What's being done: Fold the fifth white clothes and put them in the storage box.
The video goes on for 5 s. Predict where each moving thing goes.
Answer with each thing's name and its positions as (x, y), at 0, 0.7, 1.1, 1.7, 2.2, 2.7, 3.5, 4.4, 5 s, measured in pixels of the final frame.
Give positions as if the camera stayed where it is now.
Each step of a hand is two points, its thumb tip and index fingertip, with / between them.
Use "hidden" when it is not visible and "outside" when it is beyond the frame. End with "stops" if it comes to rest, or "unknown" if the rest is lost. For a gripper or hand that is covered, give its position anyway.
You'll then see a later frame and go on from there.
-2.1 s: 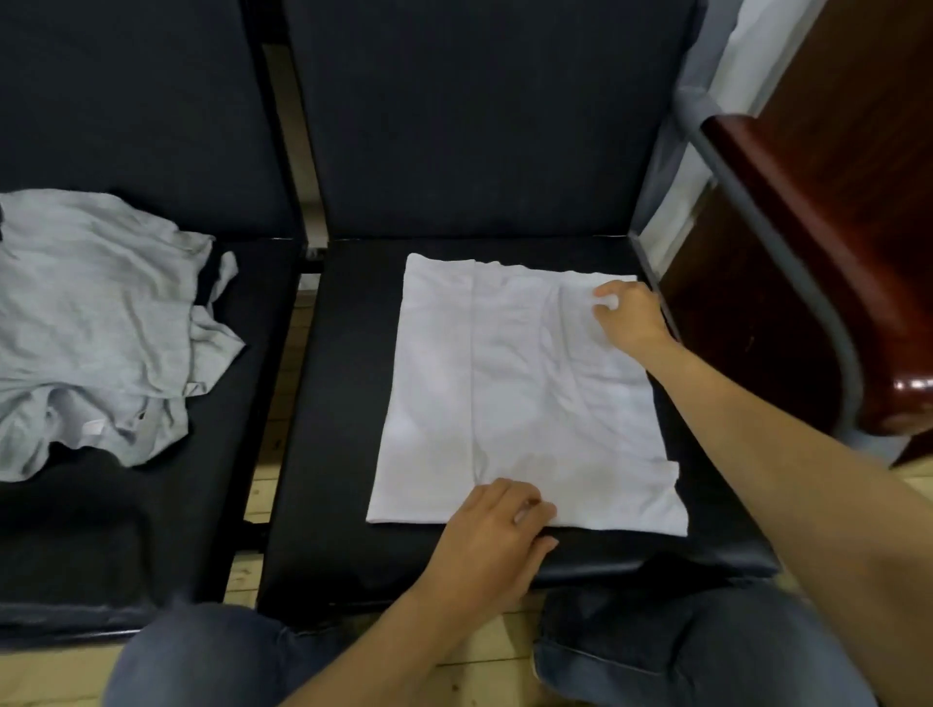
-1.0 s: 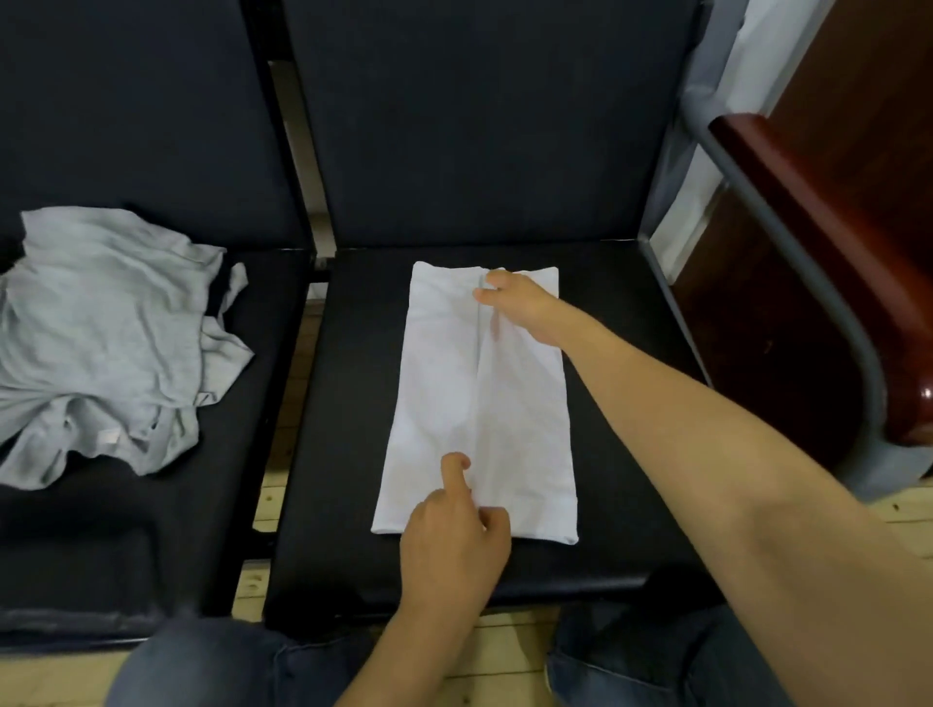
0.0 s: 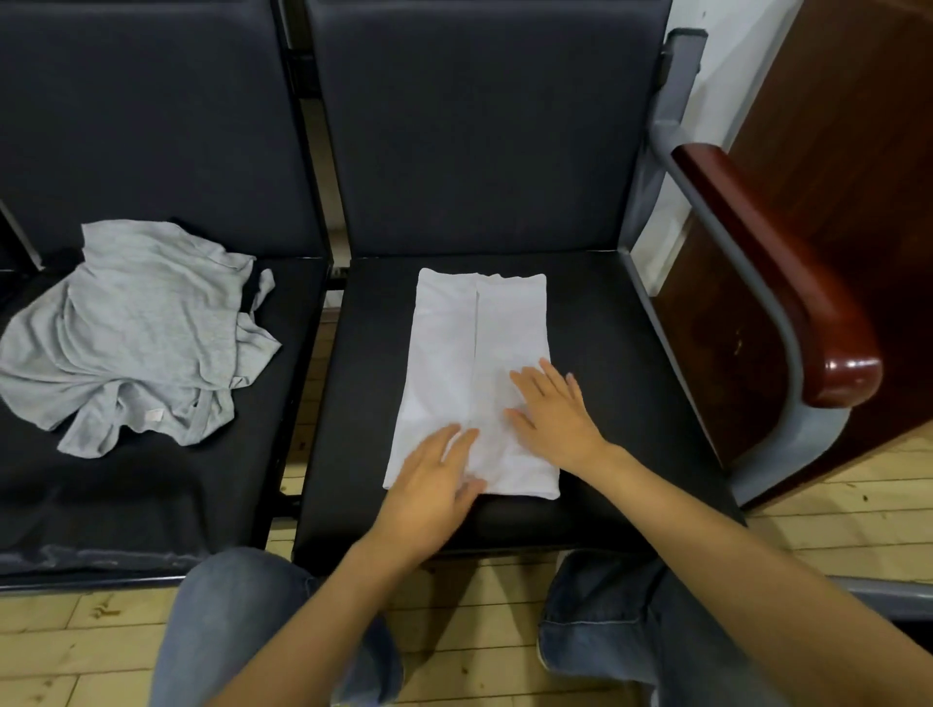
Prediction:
white tank top: (474, 382) (479, 391) (489, 503) (480, 468) (473, 452) (468, 462) (472, 459) outside outside
left hand: (481, 473)/(477, 423) (407, 471)/(420, 462) (417, 546)/(439, 518) (408, 394)/(405, 373) (401, 378)/(389, 358) (447, 432)/(422, 435) (415, 456)/(373, 449) (867, 505)/(921, 487) (786, 634)/(828, 652)
right hand: (507, 405)/(511, 372) (547, 474)/(538, 470) (589, 561)/(560, 541) (535, 391)/(522, 386) (535, 378)/(529, 371) (468, 422)/(472, 381) (530, 435)/(559, 434) outside outside

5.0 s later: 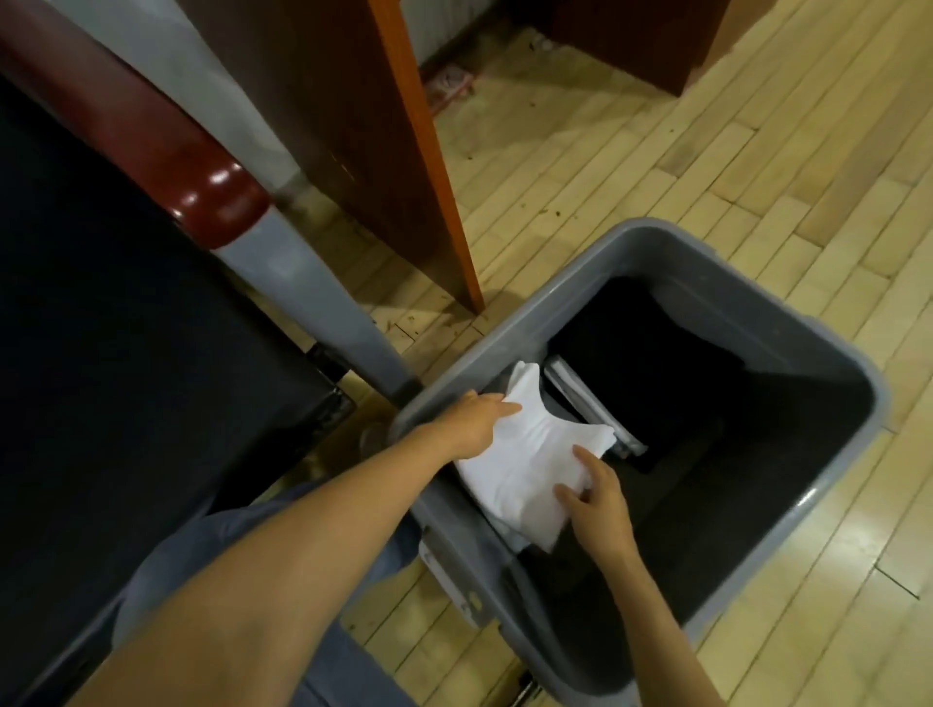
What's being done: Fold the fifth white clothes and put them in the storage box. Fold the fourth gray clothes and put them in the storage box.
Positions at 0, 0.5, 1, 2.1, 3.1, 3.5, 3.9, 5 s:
white tank top: (528, 464) (523, 467) (510, 506) hidden hidden hidden hidden hidden
gray tank top: hidden hidden hidden outside outside outside (31, 509) outside
left hand: (473, 416)/(517, 395) (472, 434)/(490, 408) (438, 421)/(456, 398) outside outside outside outside outside
right hand: (559, 485)/(573, 446) (553, 524)/(568, 498) (518, 427)/(527, 404) outside outside outside (50, 404)/(52, 380) outside

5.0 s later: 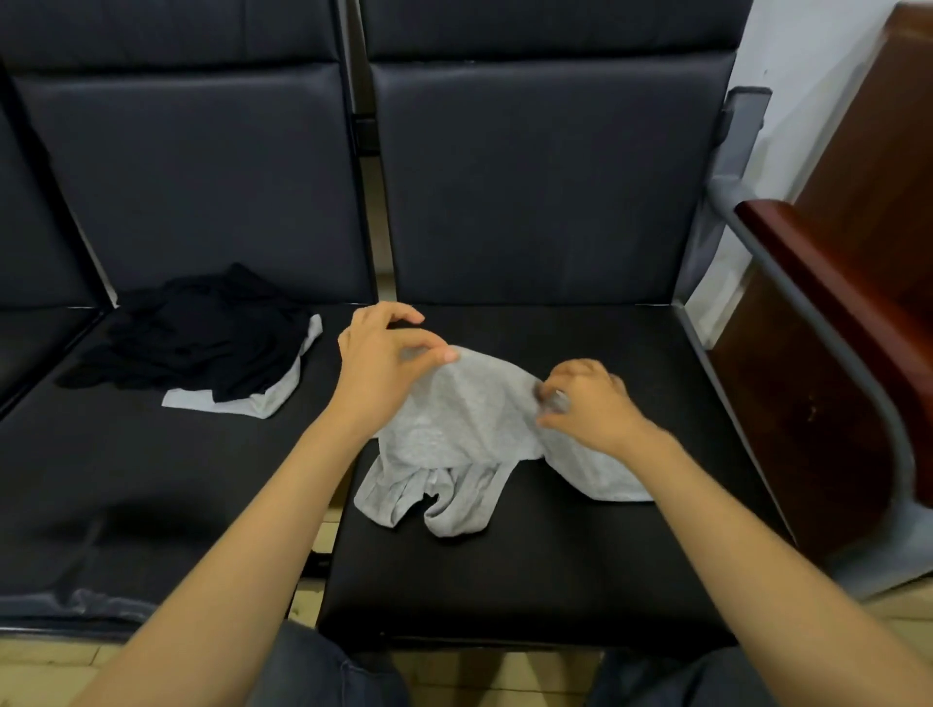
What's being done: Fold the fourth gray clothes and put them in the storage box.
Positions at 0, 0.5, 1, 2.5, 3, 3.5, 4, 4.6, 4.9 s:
gray tank top: (478, 430) (496, 409) (514, 400) (529, 489) (526, 490) (532, 500) (538, 486) (545, 526) (565, 552)
left hand: (454, 347)/(450, 347) (363, 297)/(370, 298) (383, 209)/(388, 210) (498, 357)/(496, 354) (441, 527)/(435, 524) (464, 372)/(455, 353) (447, 385)/(449, 388) (520, 491)/(514, 394) (602, 481)/(605, 447)
right hand: (535, 414)/(537, 396) (607, 307)/(601, 316) (610, 223)/(602, 235) (619, 407)/(624, 409) (642, 519)/(642, 516) (644, 430)/(660, 450) (662, 374)/(659, 365) (639, 446)/(625, 444) (707, 450)/(686, 447)

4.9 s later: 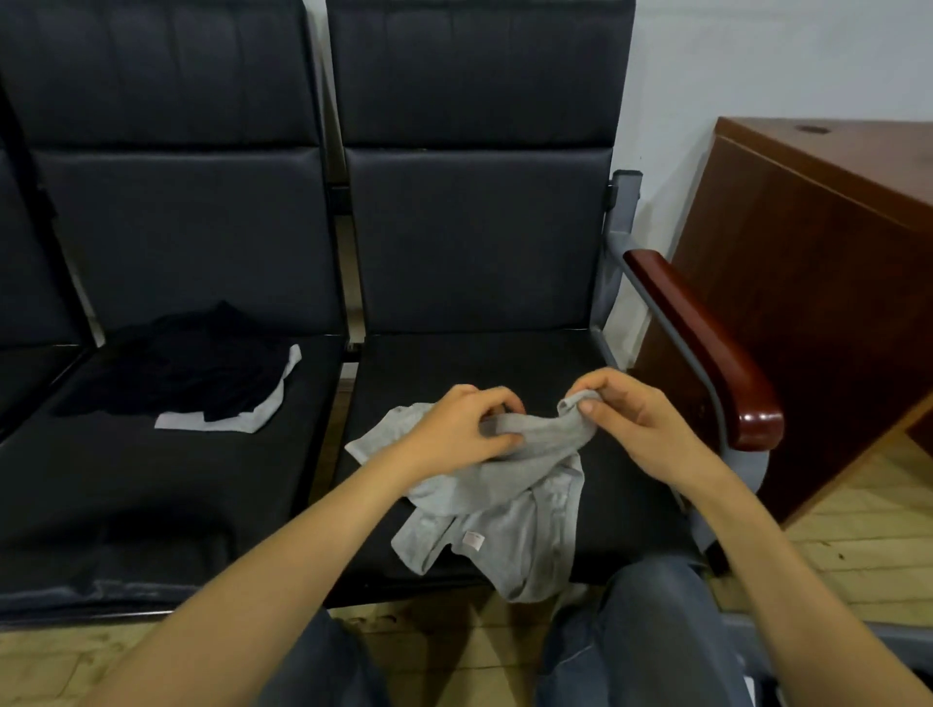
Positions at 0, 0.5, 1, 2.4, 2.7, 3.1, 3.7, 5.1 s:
gray tank top: (499, 481) (519, 473) (520, 481) (503, 429) (502, 446) (502, 450) (499, 456) (487, 483)
left hand: (522, 437)/(525, 416) (422, 403)/(427, 409) (460, 493)/(447, 490) (451, 423)/(423, 410) (459, 472)/(457, 475) (433, 470)/(420, 473) (466, 444)/(457, 426) (355, 385)/(340, 383)
right hand: (578, 405)/(563, 401) (613, 366)/(606, 367) (612, 352)/(604, 355) (530, 406)/(534, 396) (534, 465)/(558, 435) (577, 425)/(571, 433) (525, 446)/(529, 448) (499, 448)/(496, 427)

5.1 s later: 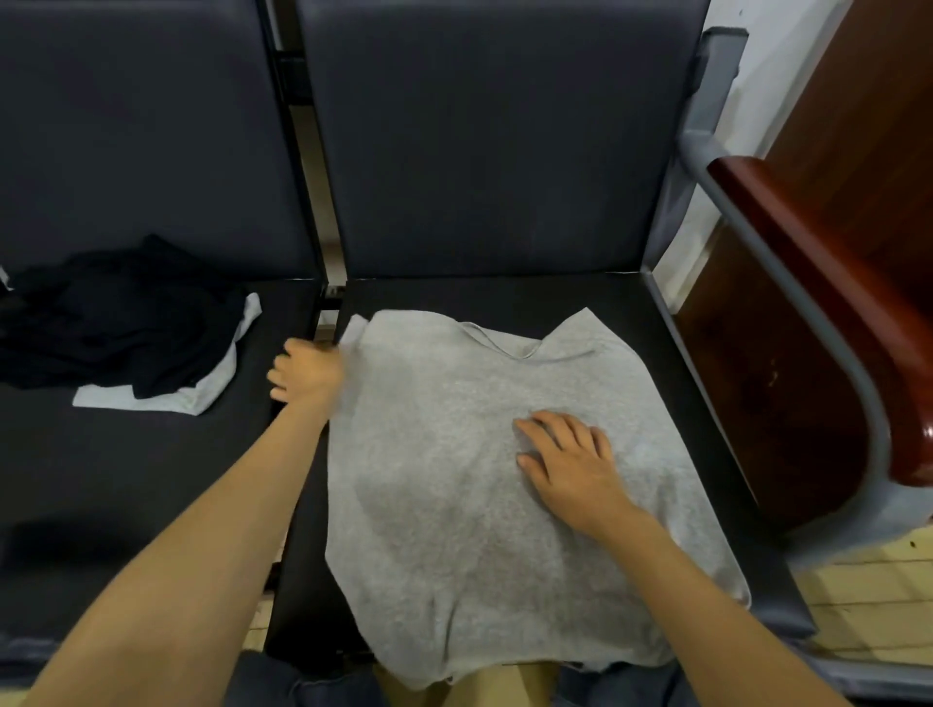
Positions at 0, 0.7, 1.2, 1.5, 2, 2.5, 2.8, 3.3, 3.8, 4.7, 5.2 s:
gray tank top: (503, 488) (515, 488) (519, 470) (512, 454) (520, 442) (515, 445) (514, 446) (518, 442) (516, 440) (508, 448) (497, 389)
left hand: (325, 352)/(306, 349) (448, 404)/(428, 365) (460, 389)/(442, 350) (449, 348)/(440, 318) (466, 407)/(450, 364) (410, 391)/(377, 391) (394, 391)/(388, 401) (369, 406)/(360, 410) (392, 398)/(394, 414) (464, 459)/(440, 412) (453, 365)/(435, 334)
right hand: (521, 448)/(516, 414) (583, 324)/(602, 303) (571, 345)/(586, 318) (541, 387)/(556, 350) (531, 370)/(539, 345) (543, 433)/(563, 387) (541, 434)/(560, 386) (547, 437)/(561, 388) (549, 437)/(562, 388) (550, 452)/(567, 420) (543, 348)/(545, 317)

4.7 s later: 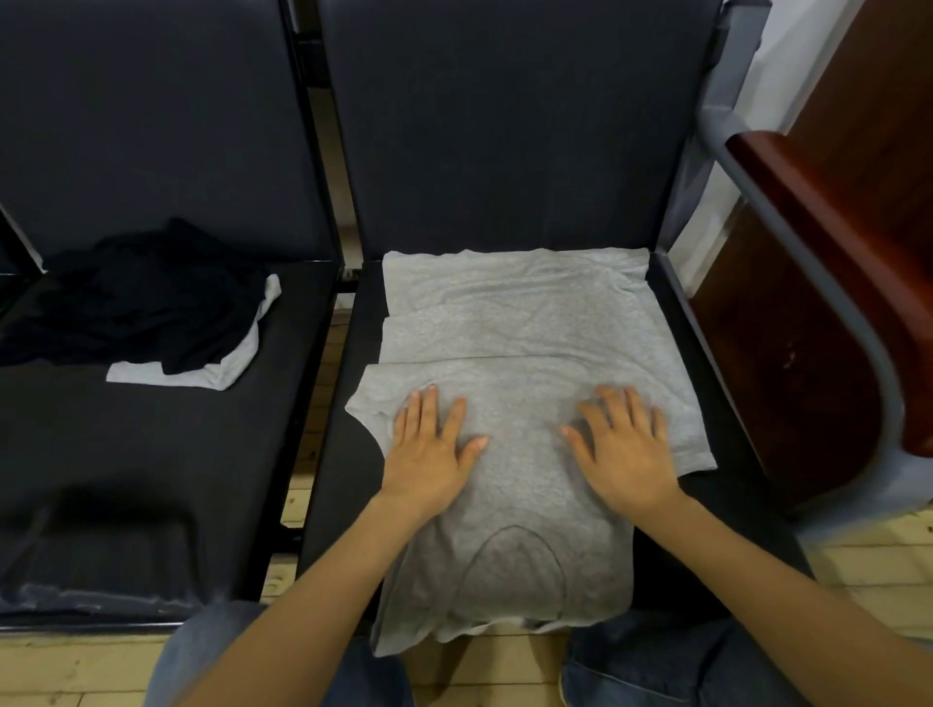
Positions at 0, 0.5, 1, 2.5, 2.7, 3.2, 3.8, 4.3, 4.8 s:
gray tank top: (522, 423) (511, 368) (511, 367) (514, 373) (509, 375) (526, 422) (519, 412) stops
left hand: (479, 433)/(456, 389) (469, 344)/(451, 314) (478, 458)/(463, 402) (412, 383)/(402, 388) (442, 416)/(413, 403) (443, 514)/(429, 535) (436, 378)/(425, 387) (410, 367)/(370, 377) (363, 365)/(360, 377)
right hand: (564, 426)/(580, 397) (557, 327)/(560, 297) (546, 441)/(554, 392) (561, 412)/(590, 395) (569, 457)/(606, 417) (626, 543)/(633, 533) (651, 358)/(667, 364) (650, 363)/(678, 356) (637, 354)/(650, 360)

